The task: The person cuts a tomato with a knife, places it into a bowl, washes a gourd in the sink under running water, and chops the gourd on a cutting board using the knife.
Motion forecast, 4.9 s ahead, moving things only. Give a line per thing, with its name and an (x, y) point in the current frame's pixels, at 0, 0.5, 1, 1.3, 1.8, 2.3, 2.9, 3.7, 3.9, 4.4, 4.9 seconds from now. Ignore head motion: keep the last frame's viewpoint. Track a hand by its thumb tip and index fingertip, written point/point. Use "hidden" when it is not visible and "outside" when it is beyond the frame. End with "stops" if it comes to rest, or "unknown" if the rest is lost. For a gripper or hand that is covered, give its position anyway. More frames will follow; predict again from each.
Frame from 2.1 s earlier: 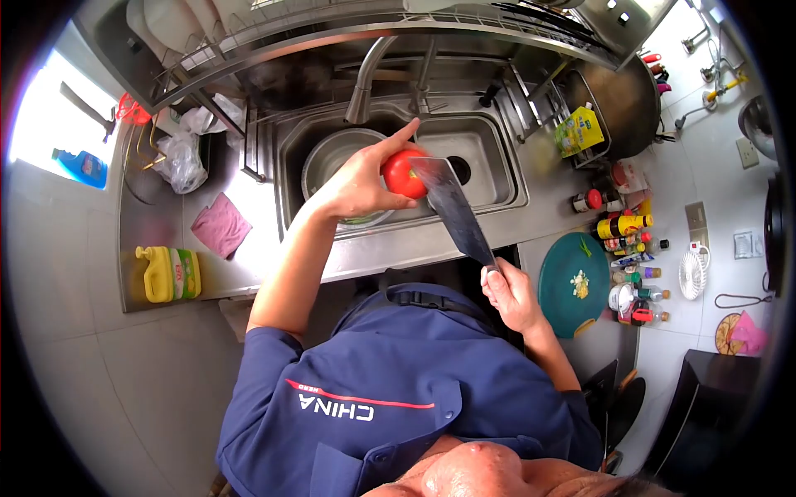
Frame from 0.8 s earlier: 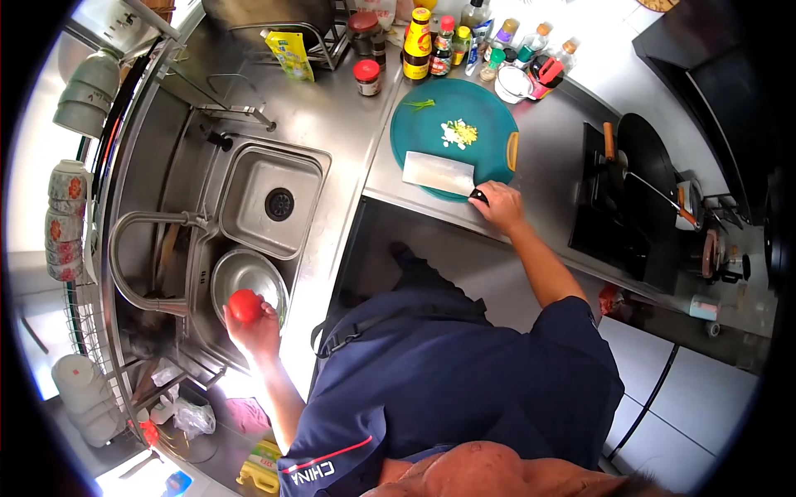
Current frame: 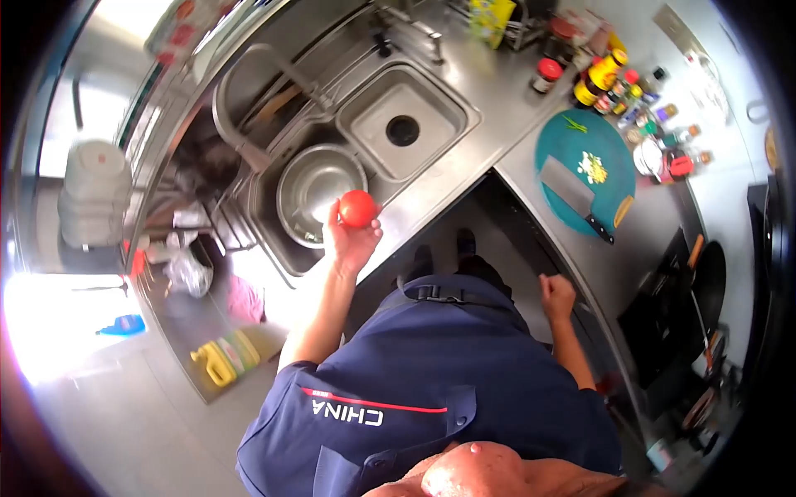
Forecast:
red tomato: (357, 207) (307, 294) (341, 389) (330, 404) (323, 403) (316, 402) (295, 367) (487, 279) (516, 307) (497, 331) (357, 299)
left hand: (334, 200)/(364, 198) (291, 300)/(308, 283) (331, 399)/(335, 380) (324, 413)/(326, 397) (318, 411)/(321, 397) (311, 408)/(313, 395) (279, 369)/(290, 356) (484, 261)/(501, 269) (518, 290)/(528, 294) (490, 321)/(510, 320) (334, 296)/(360, 286)
right hand: (543, 277)/(548, 284) (507, 266)/(523, 275) (457, 261)/(477, 256) (432, 285)/(450, 281) (411, 297)/(428, 296) (409, 302)/(427, 303) (474, 319)/(487, 323) (484, 405)/(476, 409) (467, 418)/(459, 418) (515, 402)/(509, 407) (555, 305)/(554, 317)

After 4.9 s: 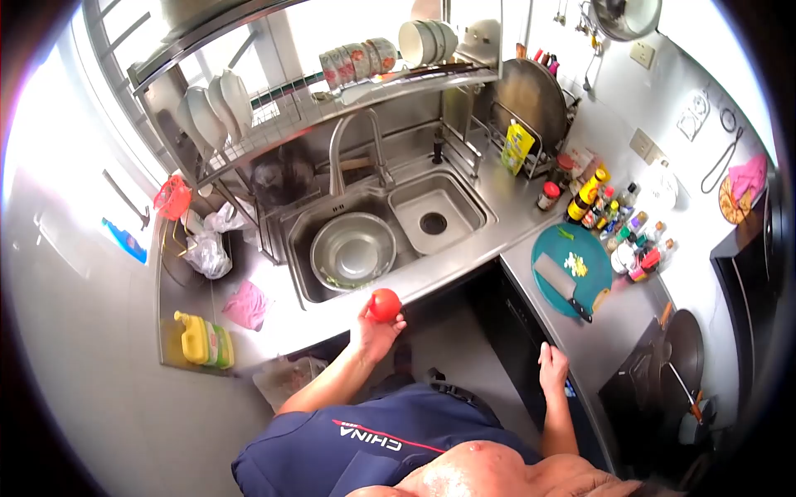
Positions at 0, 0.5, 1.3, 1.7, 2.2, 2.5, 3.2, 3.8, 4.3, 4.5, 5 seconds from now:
red tomato: (384, 304) (328, 258) (289, 290) (290, 279) (309, 234) (389, 200) (550, 404) outside outside outside outside
small white bowl with floral pattern: (383, 55) (383, 55) (385, 51) (390, 48) (403, 87) (423, 212) (536, 389) (587, 496) outside outside outside
left hand: (368, 294)/(390, 296) (311, 256)/(331, 255) (273, 300)/(287, 289) (274, 289)/(288, 278) (297, 243)/(309, 235) (392, 202)/(395, 194) (535, 408)/(557, 396) (582, 447)/(591, 443) (609, 419)/(603, 415) (604, 429)/(599, 427) (580, 463)/(574, 459)
right hand: (544, 343)/(542, 361) (469, 154)/(477, 164) (378, 61)/(388, 39) (388, 55)/(403, 32) (420, 98)/(426, 80) (439, 224)/(446, 206) (529, 408)/(545, 392) outside outside outside outside

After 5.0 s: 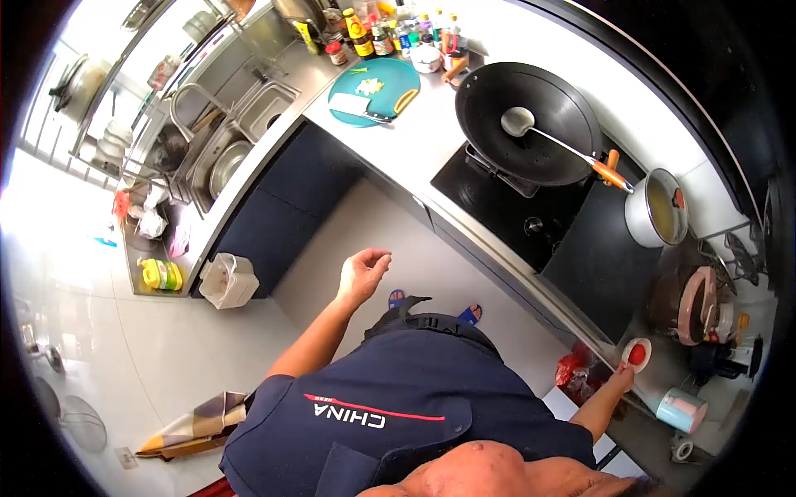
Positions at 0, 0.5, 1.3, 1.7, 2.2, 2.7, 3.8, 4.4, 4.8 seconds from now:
cleaver with black handle: (357, 108) (357, 108) (357, 108) (353, 106) (352, 108) (361, 91) (376, 86) (382, 81) (370, 84)
pile of chopped garlic and ginger: (369, 86) (369, 86) (369, 86) (369, 86) (369, 86) (369, 83) (378, 80) (380, 73) (374, 73)
left hand: (387, 257)/(387, 256) (317, 267)/(322, 266) (250, 237)/(254, 236) (249, 192)/(254, 193) (253, 145)/(258, 148) (314, 121)/(321, 110) (332, 128)/(341, 119) stops
right hand: (631, 363)/(628, 362) (515, 328)/(516, 328) (369, 153)/(371, 141) (372, 121)/(370, 109) (366, 121)/(369, 115) (361, 101)/(370, 104) (381, 93)/(389, 94) (386, 88)/(394, 89) (377, 91)/(382, 91)

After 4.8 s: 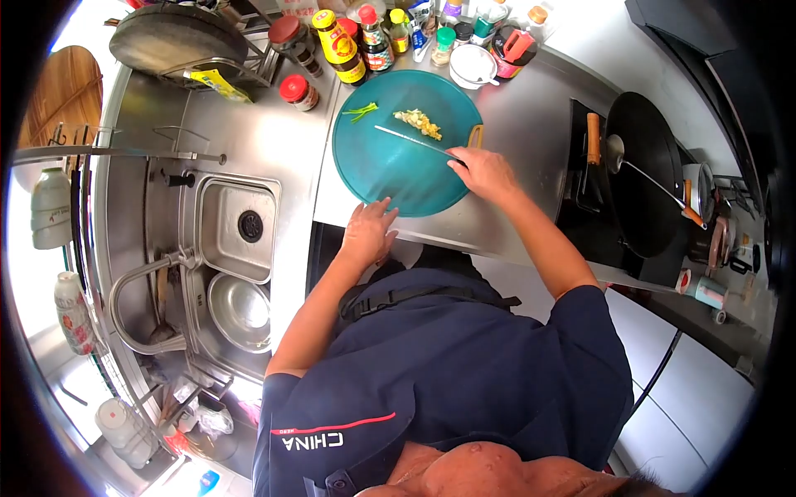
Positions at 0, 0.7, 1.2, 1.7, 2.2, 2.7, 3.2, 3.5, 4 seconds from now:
cleaver with black handle: (419, 143) (413, 152) (409, 159) (408, 160) (414, 159) (429, 160) (416, 175) stops
left hand: (393, 232)/(394, 209) (392, 232)/(393, 210) (391, 231)/(392, 210) (391, 233)/(391, 211) (394, 174)/(397, 168) (406, 135)/(410, 124) (363, 193)/(360, 187) (322, 256)/(318, 250) (270, 349)/(265, 345)

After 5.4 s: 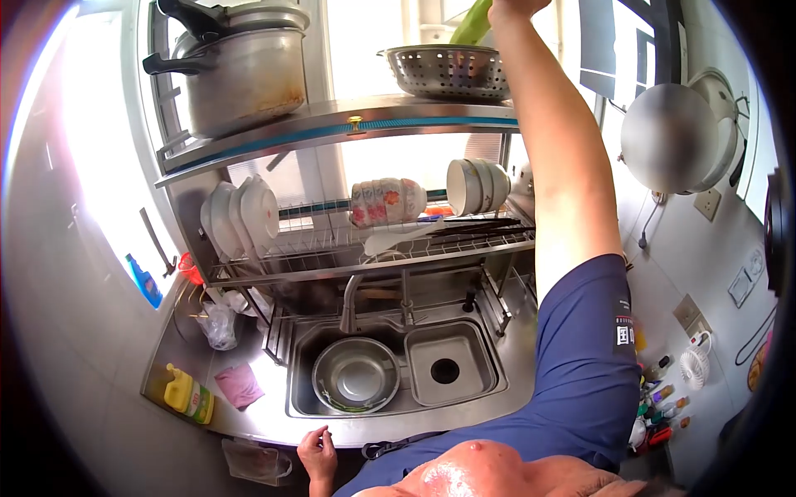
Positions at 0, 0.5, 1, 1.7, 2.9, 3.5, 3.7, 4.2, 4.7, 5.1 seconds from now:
long peeled green gourd: (474, 22) (501, 119) (517, 285) (368, 405) (334, 397) (327, 384) (331, 389) (331, 375) (375, 339) (389, 332)

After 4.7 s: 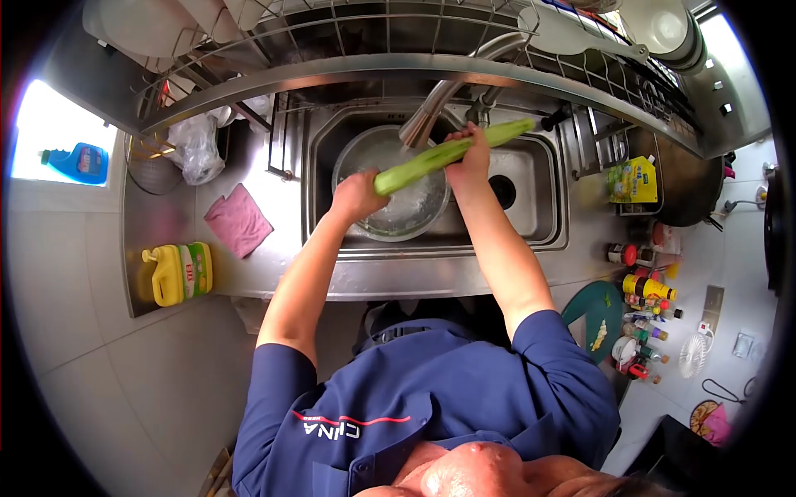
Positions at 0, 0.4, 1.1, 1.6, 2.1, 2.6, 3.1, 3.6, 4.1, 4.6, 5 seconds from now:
long peeled green gourd: (443, 154) (466, 147) (451, 162) (467, 169) (465, 165) (470, 164) (477, 163) stops
left hand: (388, 199)/(380, 177) (423, 165)/(420, 146) (387, 133)/(397, 135) (391, 135)/(390, 136) (384, 134)/(390, 135) (380, 140)/(392, 131) (386, 158)/(403, 149) (387, 159)/(404, 150) (387, 162)/(403, 151) (388, 163)/(404, 153) (383, 163)/(399, 146)
right hand: (469, 123)/(469, 131) (506, 125)/(506, 129) (501, 150)/(501, 156) (522, 157)/(521, 162) (524, 151)/(522, 156) (527, 155)/(525, 160) (540, 147)/(538, 152) unknown

